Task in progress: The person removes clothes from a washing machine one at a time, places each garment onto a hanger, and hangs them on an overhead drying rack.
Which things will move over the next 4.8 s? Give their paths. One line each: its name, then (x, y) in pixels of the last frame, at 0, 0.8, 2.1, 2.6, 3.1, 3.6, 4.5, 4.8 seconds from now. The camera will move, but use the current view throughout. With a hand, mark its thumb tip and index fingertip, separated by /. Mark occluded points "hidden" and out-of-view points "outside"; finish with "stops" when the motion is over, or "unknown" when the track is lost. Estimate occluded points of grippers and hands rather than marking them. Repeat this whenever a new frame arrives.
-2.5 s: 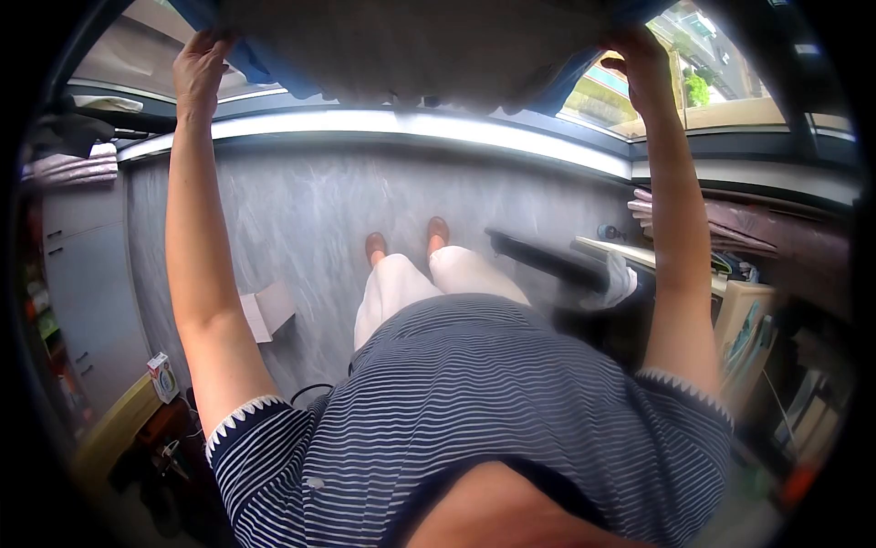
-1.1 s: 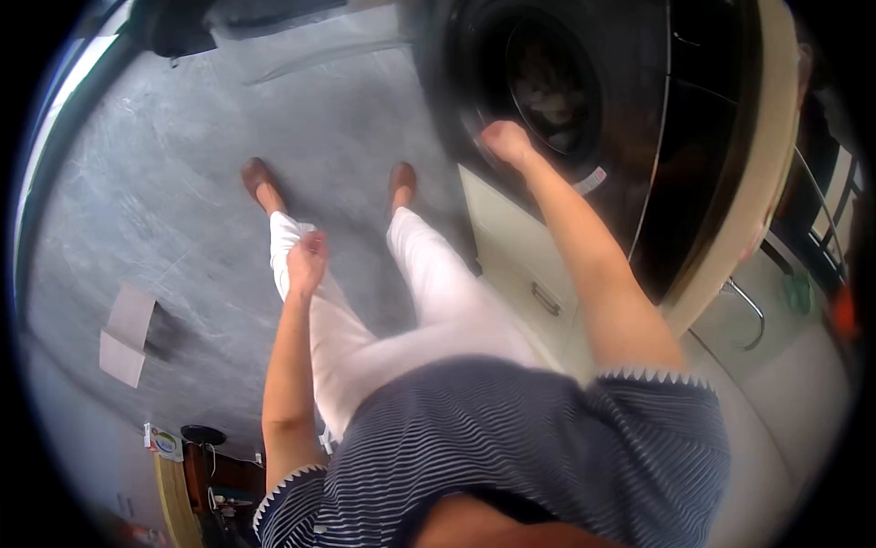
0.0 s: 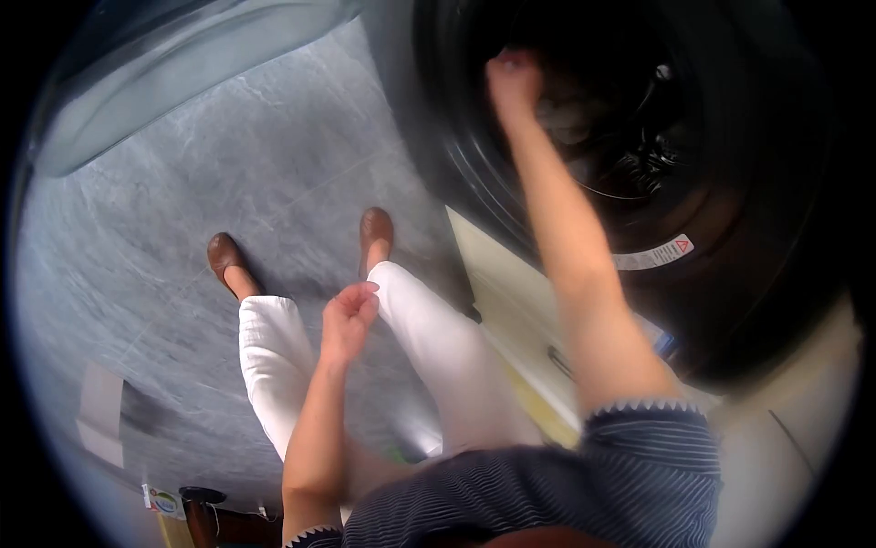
pale patterned shorts: (554, 103) (547, 187) (660, 259) (754, 430) hidden outside hidden hidden
left hand: (373, 300)/(376, 291) (350, 245)/(347, 228) unknown
right hand: (494, 61)/(501, 60) (528, 254)/(531, 246) (590, 343)/(591, 333) (670, 398)/(672, 396) outside outside outside unknown

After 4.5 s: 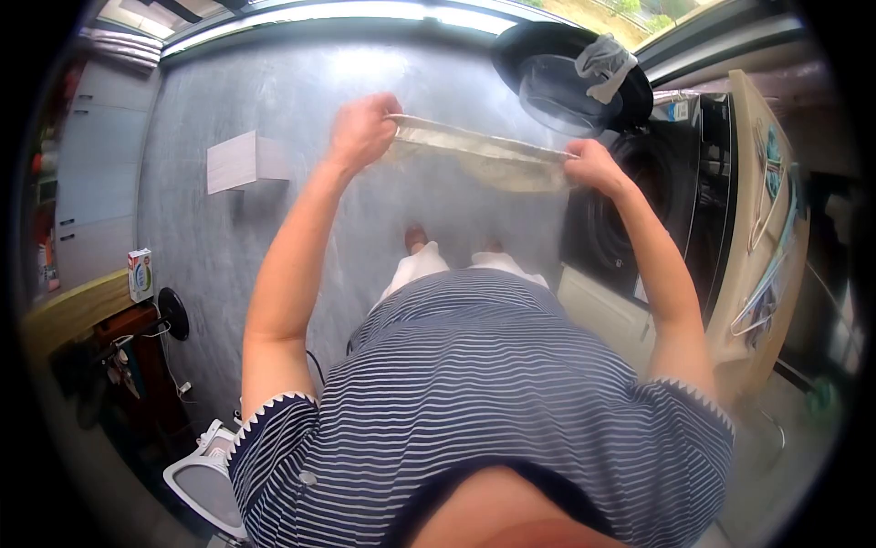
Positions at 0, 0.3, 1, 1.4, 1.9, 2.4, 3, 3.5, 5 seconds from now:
pale patterned shorts: (479, 155) (415, 62) (394, 248) (495, 255) (583, 239) (555, 239) (578, 232) (562, 244) (307, 66)
thin blue-grey wire hanger: hidden hidden (754, 288) (754, 288) (754, 288) (748, 287) (766, 300) (742, 260) outside
left hand: (382, 119)/(391, 113) (245, 2)/outside (264, 227)/(278, 224) (380, 256)/(409, 241) (523, 263)/(536, 250) (533, 251)/(542, 241) (540, 242)/(548, 240) (530, 256)/(536, 252) outside
right hand: (569, 166)/(565, 163) (573, 19)/(571, 22) (479, 207)/(469, 212) (577, 244)/(564, 236) (737, 169)/(733, 165) (756, 300)/(753, 306) (781, 291)/(778, 292) (747, 226)/(745, 230) outside/(437, 7)

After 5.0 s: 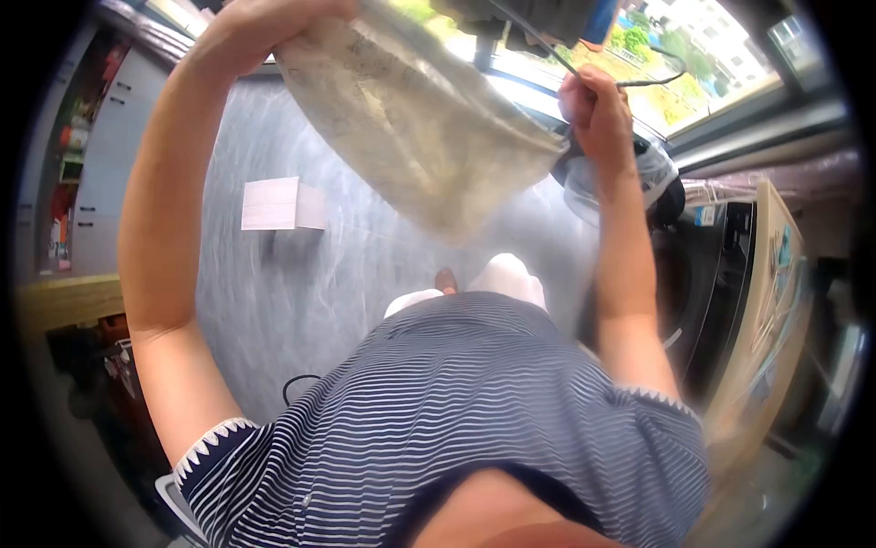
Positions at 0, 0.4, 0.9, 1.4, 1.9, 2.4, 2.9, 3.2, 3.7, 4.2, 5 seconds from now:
pale patterned shorts: (418, 130) (232, 135) (618, 293) (545, 415) (137, 44) hidden hidden hidden hidden hidden hidden
thin blue-grey wire hanger: (558, 58) outside outside (787, 119) hidden hidden hidden hidden hidden hidden hidden
left hand: (360, 11)/(378, 8) (185, 84)/(196, 68) (250, 171)/(267, 131) (276, 203)/(301, 126) (110, 32)/(120, 27) unknown
right hand: (588, 70)/(570, 89) outside (754, 8)/(730, 38) (801, 65)/(755, 76) unknown

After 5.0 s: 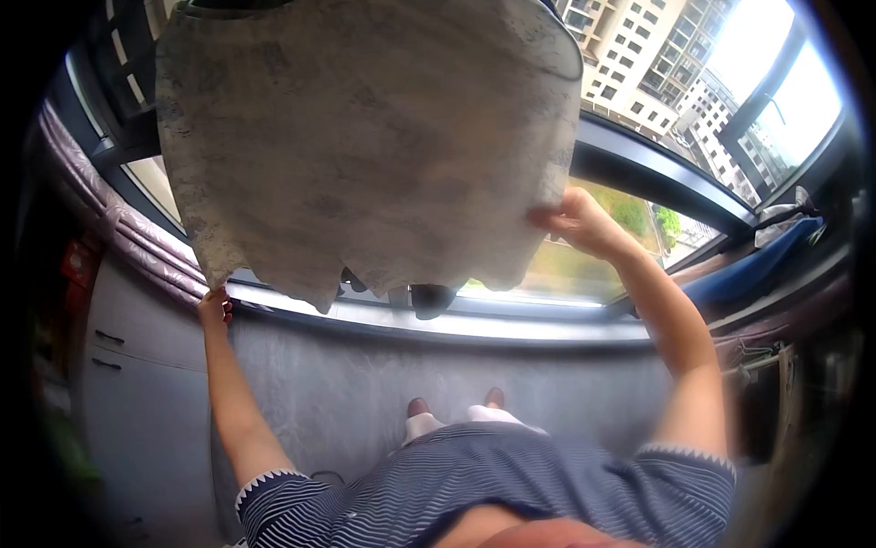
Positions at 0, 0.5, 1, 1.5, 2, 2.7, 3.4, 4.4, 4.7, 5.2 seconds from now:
pale patterned shorts: (370, 144) (434, 217) (434, 217) hidden hidden hidden hidden hidden hidden hidden
white patterned top: hidden hidden hidden hidden hidden (752, 436) (732, 443) (758, 447) (764, 453) (784, 451)
left hand: (222, 289)/(223, 287) (361, 355)/(358, 354) (574, 386)/(570, 386) (665, 389)/(663, 388) (704, 449)/(701, 449) (693, 470)/(691, 470) (699, 481)/(700, 479) (699, 483)/(695, 482) (734, 458)/(735, 459) (770, 446)/(768, 442)
right hand: (528, 217)/(523, 221) (597, 385)/(593, 385) (652, 508)/(647, 508) (702, 504)/(697, 505) (728, 507)/(725, 510) (738, 454)/(736, 455) (735, 440)/(737, 440) (759, 463)/(760, 463) (767, 464)/(763, 460) (781, 452)/(778, 453)

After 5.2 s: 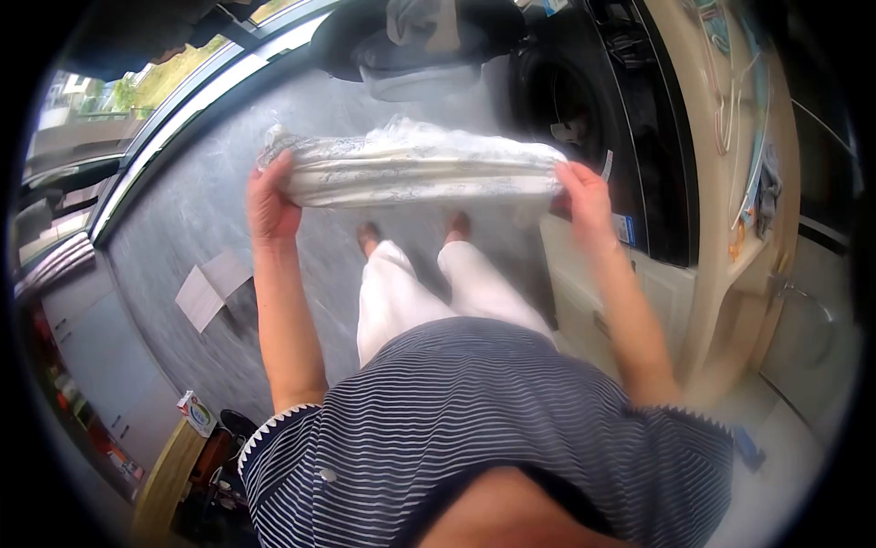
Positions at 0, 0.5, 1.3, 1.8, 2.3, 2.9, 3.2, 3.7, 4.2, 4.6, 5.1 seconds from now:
white patterned top: (418, 167) (265, 350) (217, 322) (193, 255) (205, 283) (237, 237) (127, 318) (164, 314) (205, 316) (233, 291) (237, 315)
left hand: (284, 156)/(287, 139) (287, 252)/(288, 232) (260, 286)/(256, 252) (139, 294)/(133, 272) (156, 284)/(160, 286) (129, 330)/(129, 319) (227, 213)/(232, 189) (110, 280)/(109, 250) (175, 276)/(185, 260) (262, 337)/(250, 322) (213, 318)/(225, 318)
right hand: (560, 167)/(548, 168) (394, 405)/(376, 401) (244, 295)/(241, 279) outside (284, 102)/(285, 121) unknown

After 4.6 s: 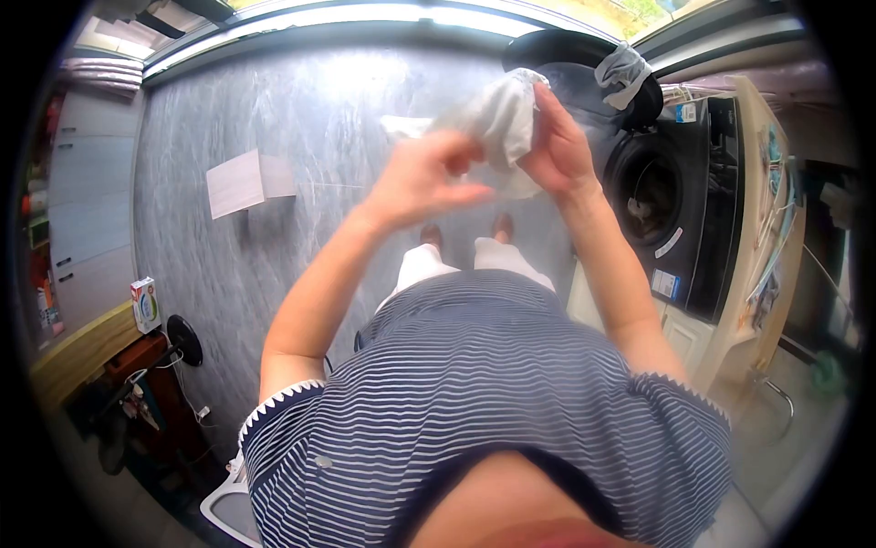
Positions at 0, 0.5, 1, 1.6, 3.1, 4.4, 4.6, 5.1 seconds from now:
white patterned top: (493, 126) (502, 142) (498, 145) (487, 144) (458, 141) (483, 204) (480, 202) (445, 185)
left hand: (483, 183)/(475, 164) (443, 133)/(460, 141) (412, 159)/(406, 145) (375, 109)/(397, 108) (365, 110)/(357, 99) (476, 178)/(500, 172) (475, 180)/(497, 170) (439, 190)/(461, 166)
right hand: (543, 88)/(513, 82) (548, 82)/(531, 87) (578, 101)/(565, 82) (668, 100)/(664, 87) (559, 141)/(540, 135) (528, 158)/(507, 144) (513, 185)/(492, 165) (541, 154)/(524, 143)

